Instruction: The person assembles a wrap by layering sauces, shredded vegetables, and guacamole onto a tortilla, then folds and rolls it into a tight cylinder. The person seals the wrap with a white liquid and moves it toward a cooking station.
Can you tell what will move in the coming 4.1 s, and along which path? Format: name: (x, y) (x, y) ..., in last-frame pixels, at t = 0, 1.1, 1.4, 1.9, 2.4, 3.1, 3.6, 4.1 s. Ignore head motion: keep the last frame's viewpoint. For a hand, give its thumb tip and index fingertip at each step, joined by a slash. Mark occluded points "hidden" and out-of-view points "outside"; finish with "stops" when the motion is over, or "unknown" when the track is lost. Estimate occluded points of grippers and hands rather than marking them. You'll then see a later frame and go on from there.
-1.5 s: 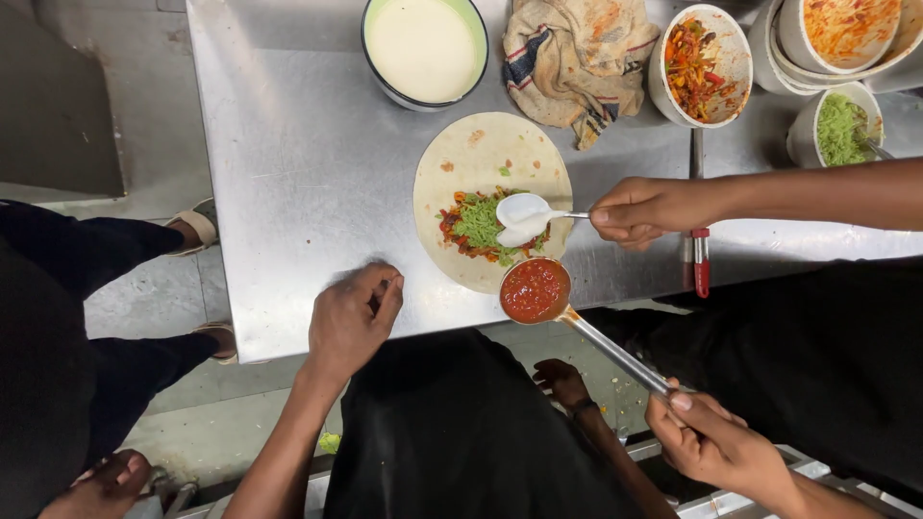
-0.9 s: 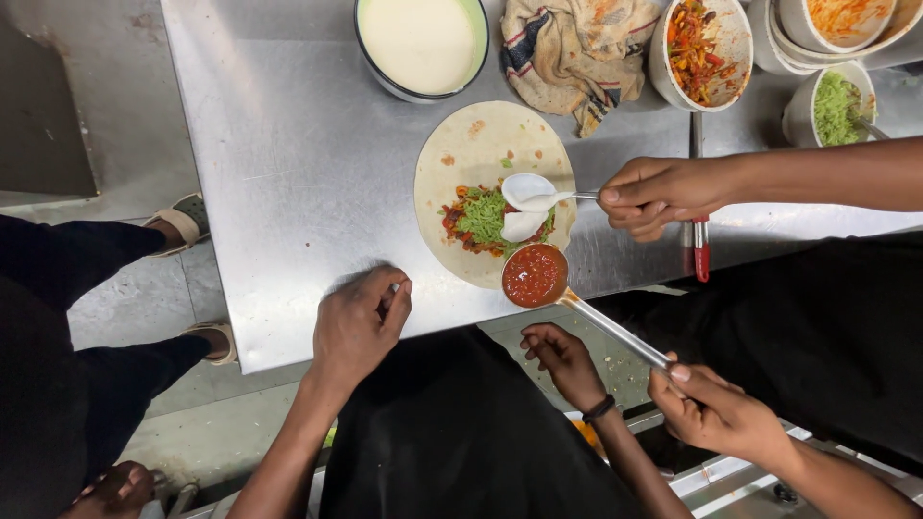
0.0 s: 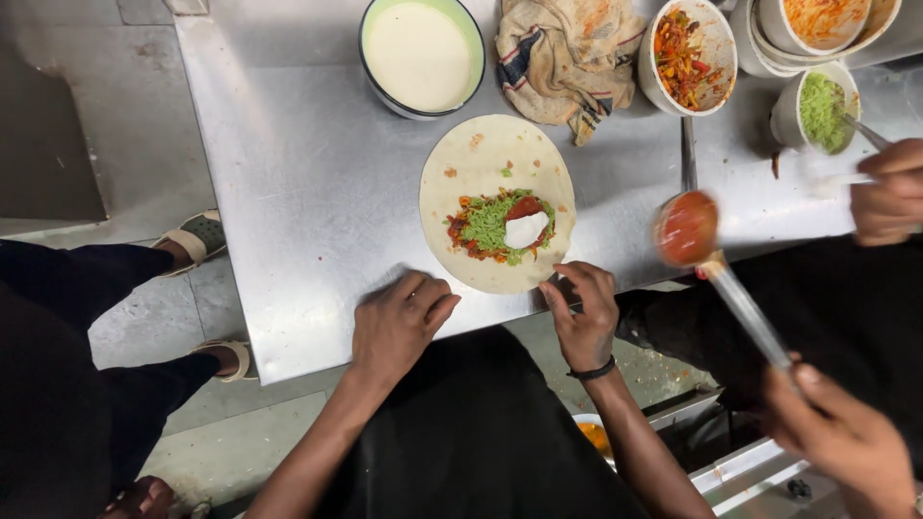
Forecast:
metal spoon: (867, 133) (874, 123) (896, 112) (881, 132) (785, 165) (594, 232) (596, 205) (557, 218)
left hand: (455, 299)/(441, 294) (361, 273)/(356, 273) (368, 257)/(358, 269) (374, 284)/(363, 285) (438, 262)/(432, 263) (434, 261)/(427, 260) (431, 255)/(426, 253) (432, 255)/(426, 253)
right hand: (541, 286)/(557, 266) (859, 133)/(890, 124) (878, 144)/(877, 147) (830, 187)/(831, 172) (751, 230)/(731, 224) (636, 253)/(621, 237) (632, 234)/(617, 210) (603, 246)/(583, 223)

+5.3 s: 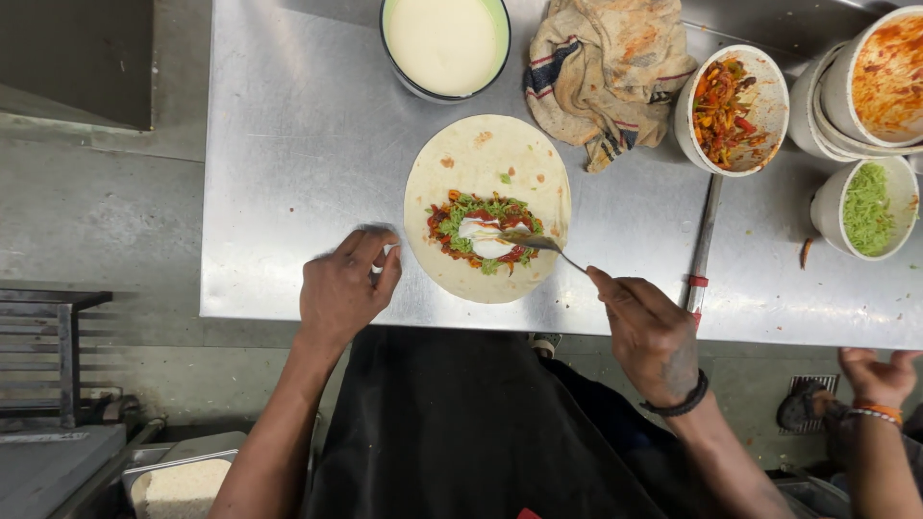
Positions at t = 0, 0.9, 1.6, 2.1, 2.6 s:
metal spoon: (551, 247) (513, 253) (559, 255) (600, 257) (564, 270)
right hand: (603, 291)/(593, 266) (560, 328)/(549, 279) (603, 312)/(594, 286) (628, 322)/(624, 301) (601, 333)/(599, 306)

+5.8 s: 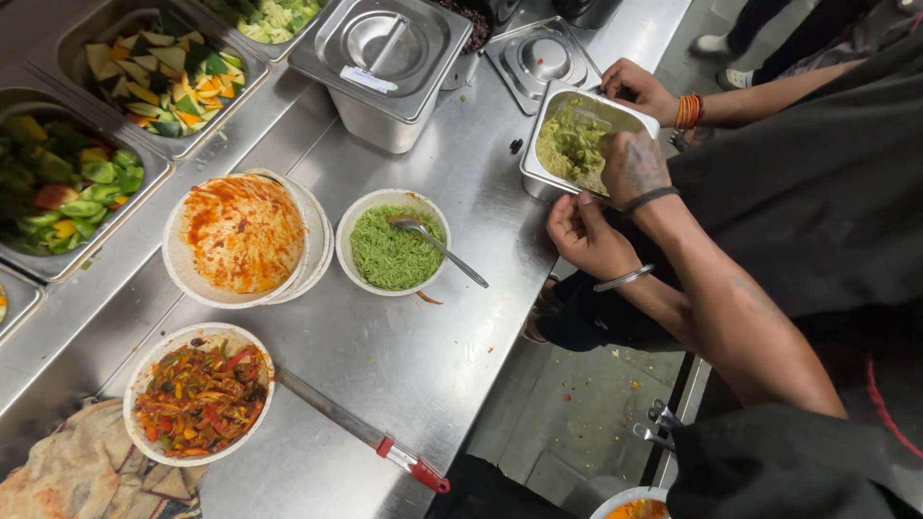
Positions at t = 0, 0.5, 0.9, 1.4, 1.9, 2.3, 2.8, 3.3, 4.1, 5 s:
metal utensil coated in guacamole: hidden (602, 153) (623, 150) (353, 447) outside outside outside outside outside hidden
right hand: (612, 146)/(601, 149) (617, 145)/(609, 148) (661, 153)/(650, 158) (415, 444)/(396, 441) outside outside outside outside outside (614, 156)/(619, 153)

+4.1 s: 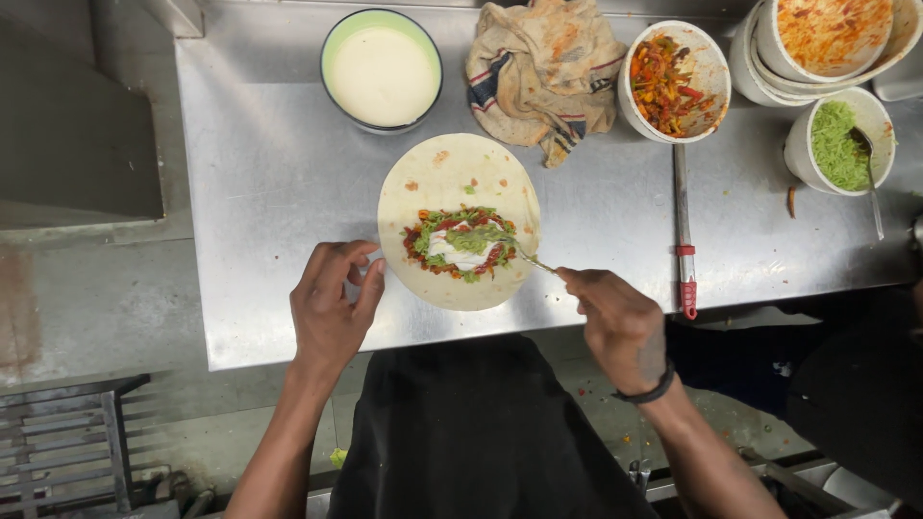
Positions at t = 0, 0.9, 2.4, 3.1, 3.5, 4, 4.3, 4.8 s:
left hand: (382, 261)/(373, 245) (515, 259)/(519, 238) (319, 216)/(310, 217) (368, 248)/(356, 237) (371, 252)/(360, 240) (373, 255)/(362, 243) (394, 259)/(387, 241) (434, 261)/(438, 219)
right hand: (596, 287)/(567, 271) outside (515, 307)/(520, 288) (516, 298)/(512, 285) (465, 288)/(445, 264) (460, 278)/(458, 265) (470, 285)/(467, 270) (454, 251)/(465, 212)

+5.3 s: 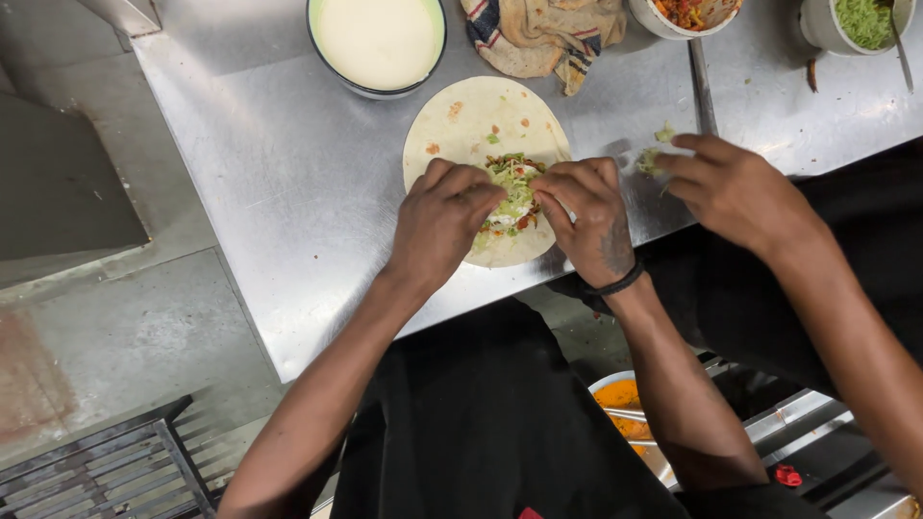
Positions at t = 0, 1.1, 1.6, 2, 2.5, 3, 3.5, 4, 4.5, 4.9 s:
left hand: (496, 209)/(499, 193) (469, 267)/(475, 249) (502, 239)/(501, 215) (496, 214)/(489, 187) (500, 224)/(480, 179) (495, 264)/(485, 234) (507, 268)/(512, 243) (508, 215)/(496, 198) (511, 215)/(500, 179) (511, 214)/(503, 185)
right hand: (539, 197)/(539, 179) (488, 272)/(495, 241) (532, 226)/(536, 209) (569, 208)/(573, 194) (546, 217)/(560, 183) (547, 253)/(555, 219) (530, 257)/(527, 238) (543, 202)/(548, 176) (536, 201)/(547, 173) (519, 211)/(531, 168)

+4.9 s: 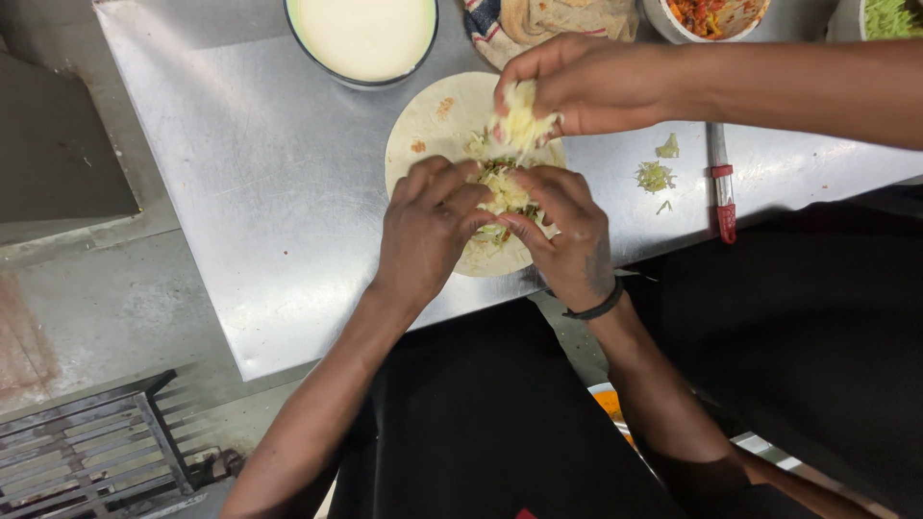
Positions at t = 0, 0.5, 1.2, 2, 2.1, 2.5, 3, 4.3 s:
left hand: (493, 223)/(486, 192) (482, 229)/(480, 200) (471, 199)/(472, 184) (479, 210)/(470, 187) (477, 213)/(468, 189) (434, 197)/(421, 167) (407, 203)/(394, 177) (411, 225)/(397, 204)
right hand: (501, 220)/(517, 176) (524, 209)/(522, 182) (522, 199)/(512, 186) (503, 191)/(494, 173) (507, 195)/(499, 172) (578, 163)/(568, 144) (551, 176)/(540, 151) (494, 63)/(459, 31)

